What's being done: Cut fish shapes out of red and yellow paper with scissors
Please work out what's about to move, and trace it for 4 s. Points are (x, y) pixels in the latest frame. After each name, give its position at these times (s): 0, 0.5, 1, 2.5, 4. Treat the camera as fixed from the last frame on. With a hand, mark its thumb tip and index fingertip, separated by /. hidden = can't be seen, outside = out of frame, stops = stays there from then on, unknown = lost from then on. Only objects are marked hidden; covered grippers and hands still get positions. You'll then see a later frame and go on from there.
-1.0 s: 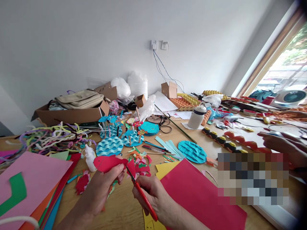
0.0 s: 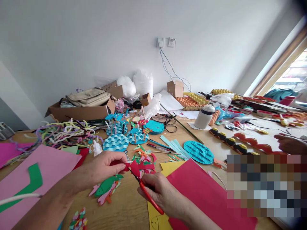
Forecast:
red-handled scissors: (143, 187) (145, 181) (146, 180) (145, 180) (144, 184)
red paper fish: (117, 167) (118, 173) (132, 180) (132, 180) (122, 186)
left hand: (127, 166)/(126, 174) (132, 162)/(128, 163) (138, 161)/(136, 165) (136, 163)/(135, 170) (135, 168)/(129, 173)
right hand: (137, 187)/(149, 194) (139, 185)/(144, 192) (138, 178)/(142, 189) (138, 179)/(141, 191) (134, 185)/(142, 195)

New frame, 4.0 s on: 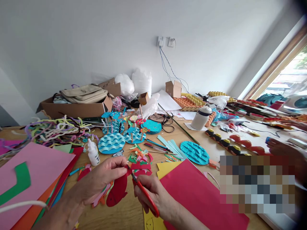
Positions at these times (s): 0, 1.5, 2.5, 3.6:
red-handled scissors: (140, 185) (152, 174) (139, 162) (173, 159)
red paper fish: (118, 188) (110, 205) (106, 177) (103, 189)
left hand: (132, 169)/(126, 174) (124, 191)/(123, 191) (109, 177)/(108, 171) (153, 200)/(159, 195)
right hand: (130, 187)/(138, 196) (150, 173)/(156, 178) (132, 175)/(137, 170) (174, 166)/(173, 166)

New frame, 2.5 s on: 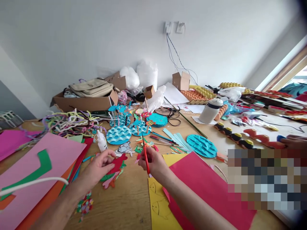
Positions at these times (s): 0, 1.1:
red-handled scissors: (145, 152) (179, 151)
red paper fish: (115, 164) (113, 175)
left hand: (118, 164)/(116, 159) (159, 187)/(165, 183)
right hand: (139, 164)/(144, 159) (180, 157)/(179, 157)

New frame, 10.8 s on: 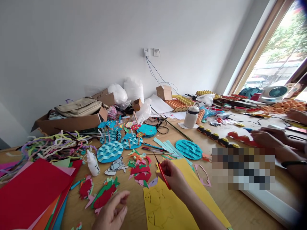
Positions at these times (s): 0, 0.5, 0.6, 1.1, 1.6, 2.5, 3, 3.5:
red-handled scissors: (161, 169) (159, 173) (158, 174) (158, 175) (160, 171) (213, 171) (198, 179) (185, 187)
yellow paper sheet with fish outlines: (180, 201) (180, 201) (180, 201) (185, 198) (184, 200) (168, 162) (141, 160) (127, 168)
right hand: (159, 173)/(161, 170) (160, 176)/(160, 174) (160, 177)/(159, 175) (159, 178)/(159, 175) (160, 173)/(161, 172) (197, 167)/(203, 170) unknown

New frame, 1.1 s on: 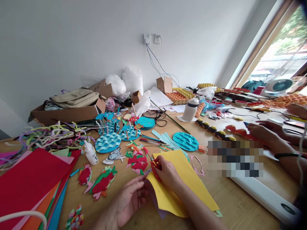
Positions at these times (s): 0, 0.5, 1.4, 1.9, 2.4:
red-handled scissors: (154, 164) (156, 161) (208, 161) (192, 169) (179, 176)
yellow paper sheet with fish outlines: (178, 185) (178, 187) (164, 153) (137, 151) (123, 157)
left hand: (145, 183)/(146, 175) (161, 179)/(165, 175) (138, 163)/(144, 153) (115, 156)/(116, 148) (110, 149)/(112, 140)
right hand: (155, 167)/(155, 165) (156, 163)/(157, 162) (192, 158)/(198, 160) unknown

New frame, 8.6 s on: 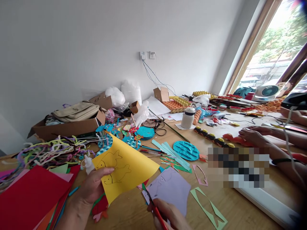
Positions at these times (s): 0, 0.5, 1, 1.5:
red-handled scissors: (155, 208) (154, 207) (149, 199) (150, 201)
right hand: (150, 213)/(149, 219) (148, 211)/(157, 220) (143, 203)/(146, 215) (143, 201)/(151, 217)

